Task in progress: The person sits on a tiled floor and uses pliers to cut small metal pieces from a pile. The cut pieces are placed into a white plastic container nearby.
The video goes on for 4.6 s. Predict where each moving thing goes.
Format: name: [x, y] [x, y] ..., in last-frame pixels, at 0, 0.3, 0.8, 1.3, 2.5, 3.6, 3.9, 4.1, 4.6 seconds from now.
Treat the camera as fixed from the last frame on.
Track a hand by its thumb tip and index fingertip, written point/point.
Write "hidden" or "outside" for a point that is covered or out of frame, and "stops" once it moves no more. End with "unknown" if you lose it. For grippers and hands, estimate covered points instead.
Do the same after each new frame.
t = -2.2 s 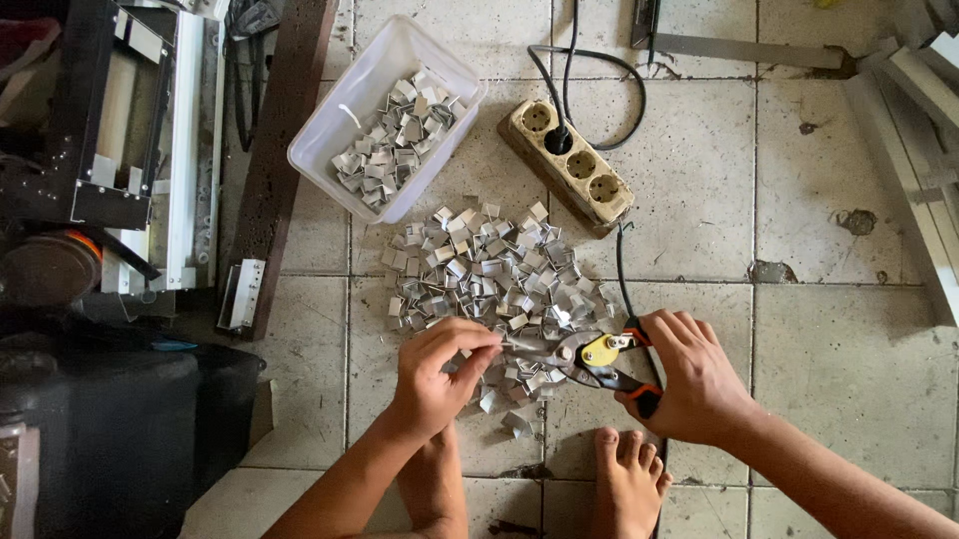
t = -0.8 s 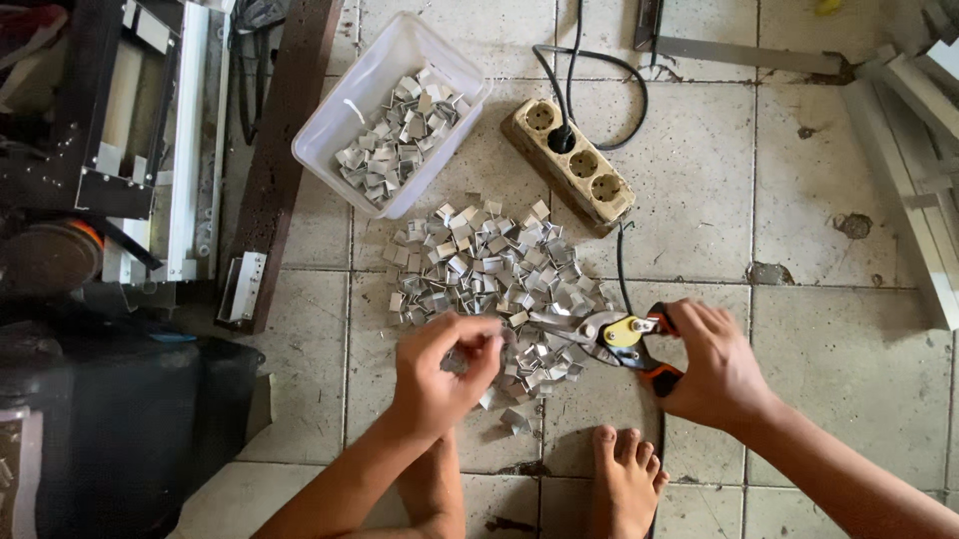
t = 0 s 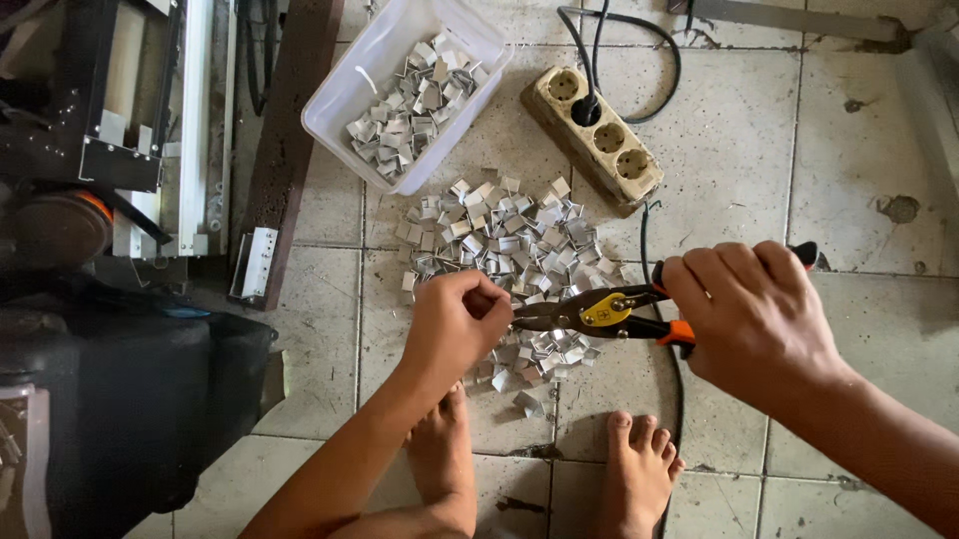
yellow tin snips with orange-black handles: [611, 311] [612, 309] [605, 307] [604, 305] [630, 305] [642, 325] [645, 293] [654, 317] [639, 316]
small aluminium angle piece: [508, 311] [512, 313] [514, 310] [504, 305] [513, 278] [531, 359] [533, 348] [530, 331] [514, 310]
left hand: [508, 306]/[510, 312] [505, 301]/[509, 313] [507, 305]/[508, 318] [497, 298]/[504, 313] [510, 290]/[511, 276] [526, 356]/[527, 344] [527, 348]/[527, 335] [524, 331]/[527, 320] [523, 306]/[526, 297]
right hand: [727, 295]/[686, 286] [716, 273]/[688, 283] [727, 287]/[682, 280] [708, 270]/[682, 281] [669, 348]/[701, 286] [689, 295]/[704, 296] [670, 301]/[695, 285] [681, 339]/[697, 279] [680, 337]/[685, 317]

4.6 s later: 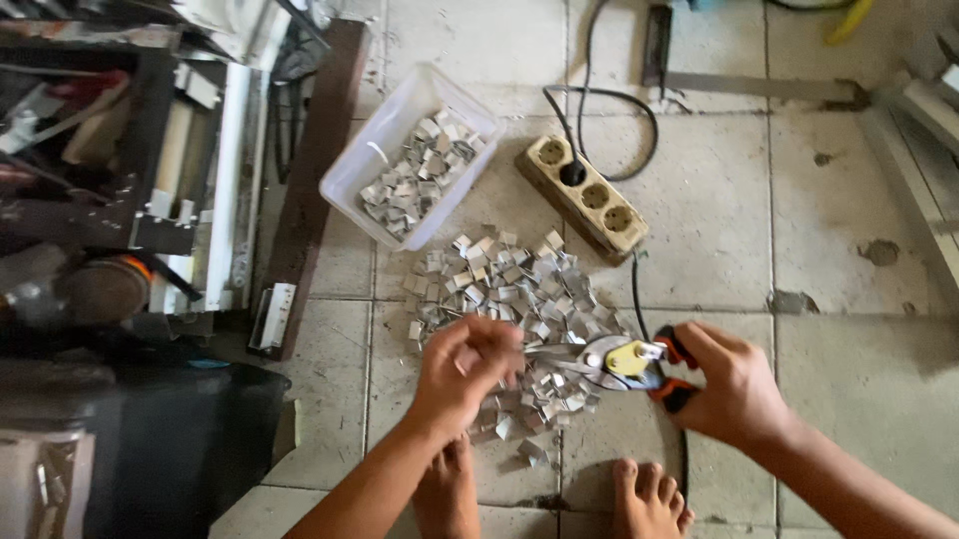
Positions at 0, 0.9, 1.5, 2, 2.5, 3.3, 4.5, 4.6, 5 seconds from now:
yellow tin snips with orange-black handles: [628, 361] [637, 408] [622, 406] [616, 391] [624, 396] [630, 396] [645, 388] stops
small aluminium angle piece: hidden [439, 304] [477, 327] [527, 367] [525, 390] [525, 393] hidden hidden hidden
left hand: [514, 352]/[517, 344] [444, 302]/[441, 296] [469, 325]/[465, 328] [515, 368]/[513, 366] [516, 391]/[514, 391] [514, 394]/[514, 391] [395, 197]/[401, 190] [400, 202]/[385, 175] [429, 279]/[422, 262]
right hand: [668, 381]/[670, 361] [624, 454]/[661, 445] [618, 452]/[638, 418] [631, 440]/[652, 372] [667, 398]/[680, 398] [669, 387]/[679, 385] [662, 418]/[692, 397] [662, 422]/[690, 401] [655, 424]/[682, 401]

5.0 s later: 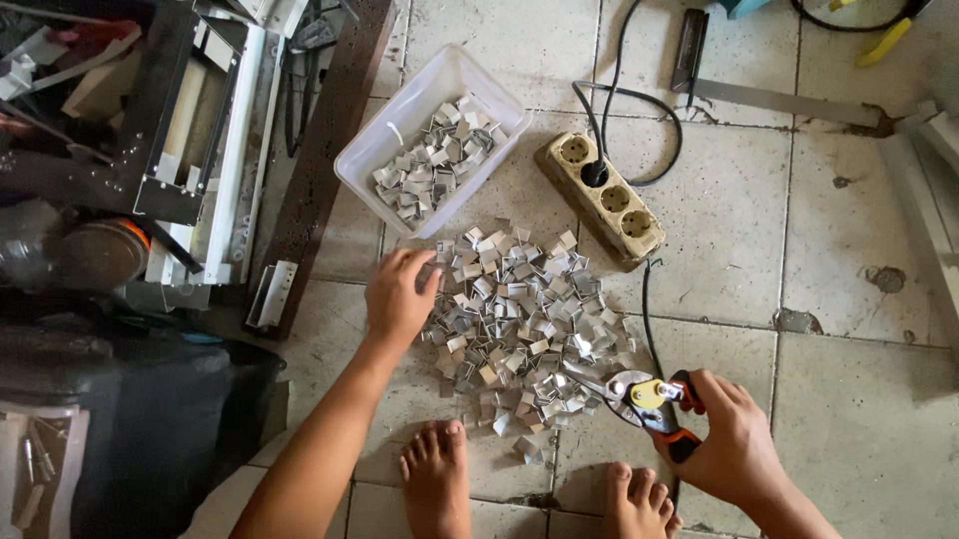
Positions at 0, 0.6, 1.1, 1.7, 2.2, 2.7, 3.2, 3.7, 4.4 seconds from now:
yellow tin snips with orange-black handles: [646, 398] [634, 400] [631, 412] [643, 407] [635, 403] [625, 406] [640, 396] [630, 404] [629, 405]
small aluminium angle piece: [430, 266] [546, 377] [549, 390] [551, 391] [550, 392] [549, 391] [499, 303] hidden hidden
left hand: [437, 270]/[431, 253] [529, 376]/[532, 372] [539, 387]/[537, 384] [537, 390]/[534, 387] [539, 392]/[539, 387] [535, 392]/[534, 393] [498, 316]/[497, 321] [463, 256]/[464, 258] [487, 329]/[487, 328]
right hand: [660, 433]/[690, 412] [644, 443]/[667, 385] [660, 441]/[671, 410] [658, 427]/[683, 411] [671, 419]/[680, 404] [640, 439]/[662, 394] [631, 435]/[678, 408] [627, 451]/[674, 424] [626, 453]/[669, 421]

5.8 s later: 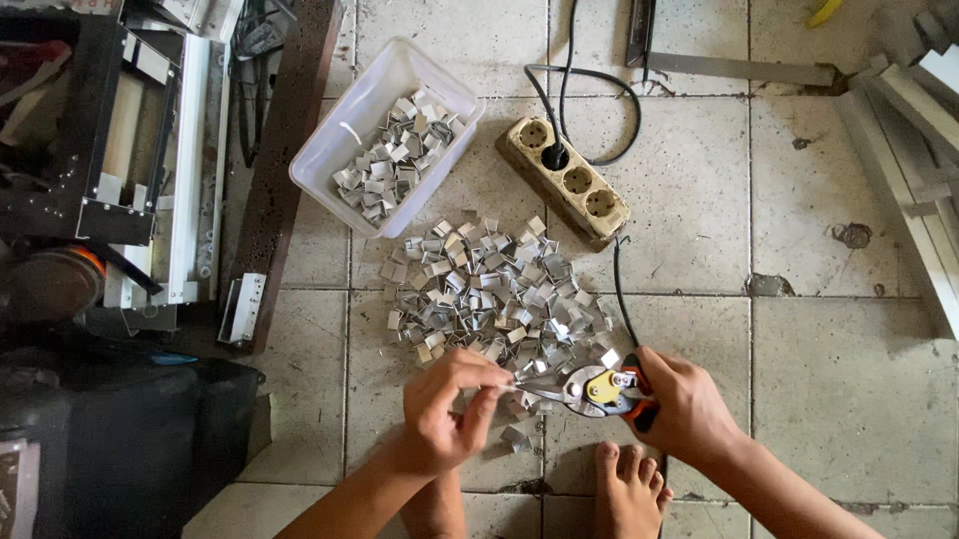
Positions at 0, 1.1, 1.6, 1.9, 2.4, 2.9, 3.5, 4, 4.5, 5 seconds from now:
yellow tin snips with orange-black handles: [604, 389] [603, 389] [598, 384] [594, 383] [599, 396] [600, 390] [608, 387] [617, 380] [652, 358] [631, 366]
small aluminium angle piece: hidden [417, 261] [482, 335] [506, 359] [517, 375] [513, 376] [518, 383] [514, 387] [424, 283] hidden
left hand: [496, 388]/[503, 382] [419, 260]/[417, 253] [475, 332]/[477, 333] [493, 357]/[495, 358] [504, 370]/[504, 369] [500, 370]/[497, 372] [503, 379]/[501, 378] [499, 406]/[512, 391] [404, 285]/[407, 308] [426, 292]/[425, 284]
right hand: [631, 403]/[630, 379] [610, 438]/[643, 409] [604, 429]/[633, 387] [606, 433]/[627, 380] [608, 425]/[620, 389] [605, 427]/[628, 376] [606, 419]/[624, 367] [603, 405]/[639, 371] [616, 391]/[659, 377] [607, 405]/[653, 388]

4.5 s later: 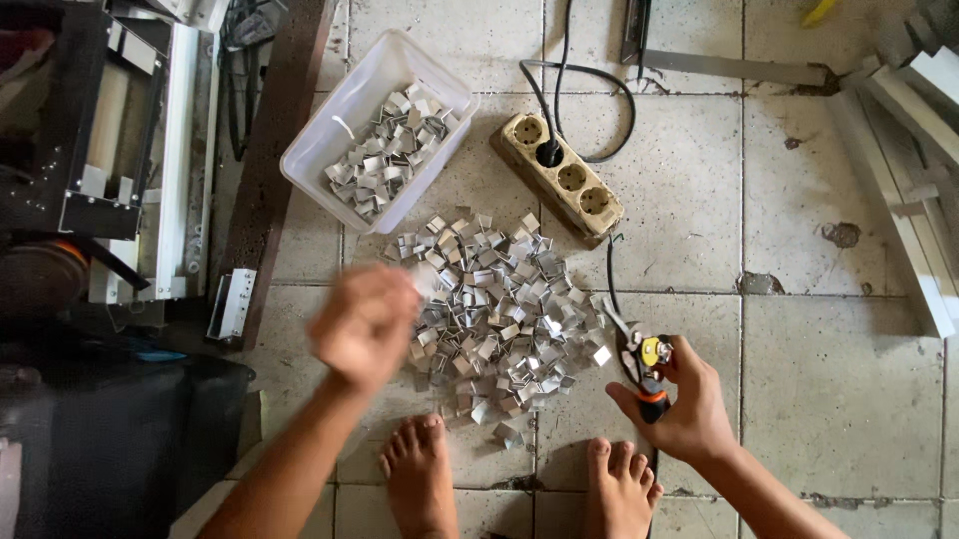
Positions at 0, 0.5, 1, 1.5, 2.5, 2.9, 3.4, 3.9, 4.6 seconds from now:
yellow tin snips with orange-black handles: [646, 356] [625, 364] [616, 368] [602, 376] [597, 375] [591, 383] [592, 393] [601, 387] [609, 378]
small aluminium angle piece: hidden hidden [448, 328] [491, 355] [500, 362] [505, 368] [503, 383] [504, 380] hidden
left hand: [400, 282]/[403, 305] [421, 289]/[420, 281] [451, 331]/[455, 332] [494, 360]/[490, 352] [495, 369]/[497, 370] [498, 367]/[501, 365] [502, 386]/[499, 380] [498, 384]/[496, 377] [442, 259]/[451, 269]
right hand: [610, 389]/[653, 375] [601, 403]/[647, 387] [599, 410]/[641, 386] [599, 420]/[641, 393] [600, 421]/[634, 378] [605, 429]/[630, 389] [616, 424]/[634, 391] [626, 419]/[636, 377] [627, 411]/[644, 393]

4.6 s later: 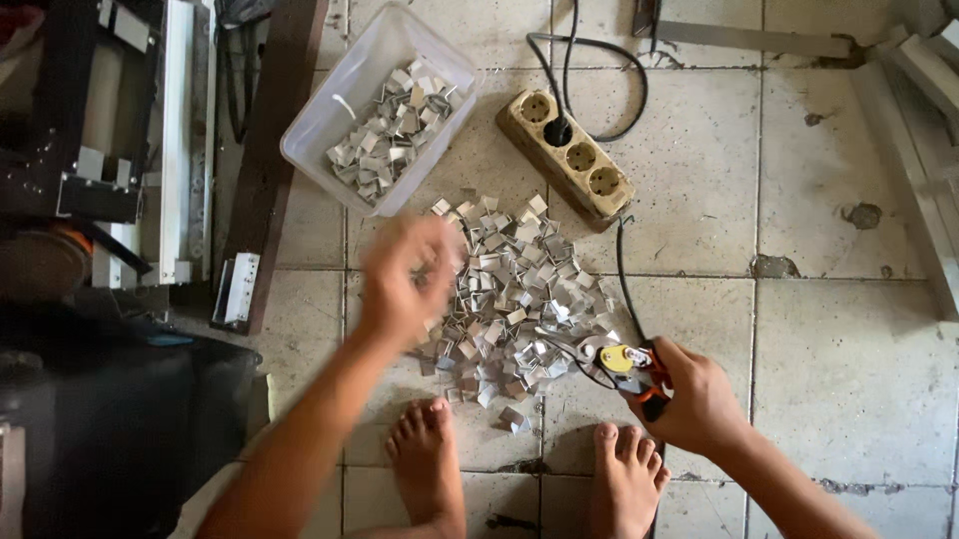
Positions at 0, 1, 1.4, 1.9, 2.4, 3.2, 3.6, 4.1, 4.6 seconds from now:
yellow tin snips with orange-black handles: [616, 362] [598, 372] [596, 373] [600, 369] [610, 363] [609, 371] [641, 346] [611, 357] [586, 374]
small aluminium angle piece: hidden [455, 302] [489, 326] [506, 338] [508, 354] [511, 373] [483, 354] [476, 336] [491, 344]
left hand: [445, 240]/[454, 251] [468, 316]/[463, 315] [494, 335]/[496, 322] [499, 342]/[511, 327] [507, 360]/[511, 358] [511, 385]/[506, 390] [491, 360]/[462, 374] [482, 341]/[478, 300] [501, 348]/[496, 338]
right hand: [634, 395]/[652, 378] [616, 411]/[636, 384] [618, 411]/[640, 385] [621, 411]/[644, 378] [658, 394]/[657, 340] [643, 366]/[663, 363] [649, 386]/[679, 366] [626, 398]/[657, 372] [602, 423]/[634, 371]

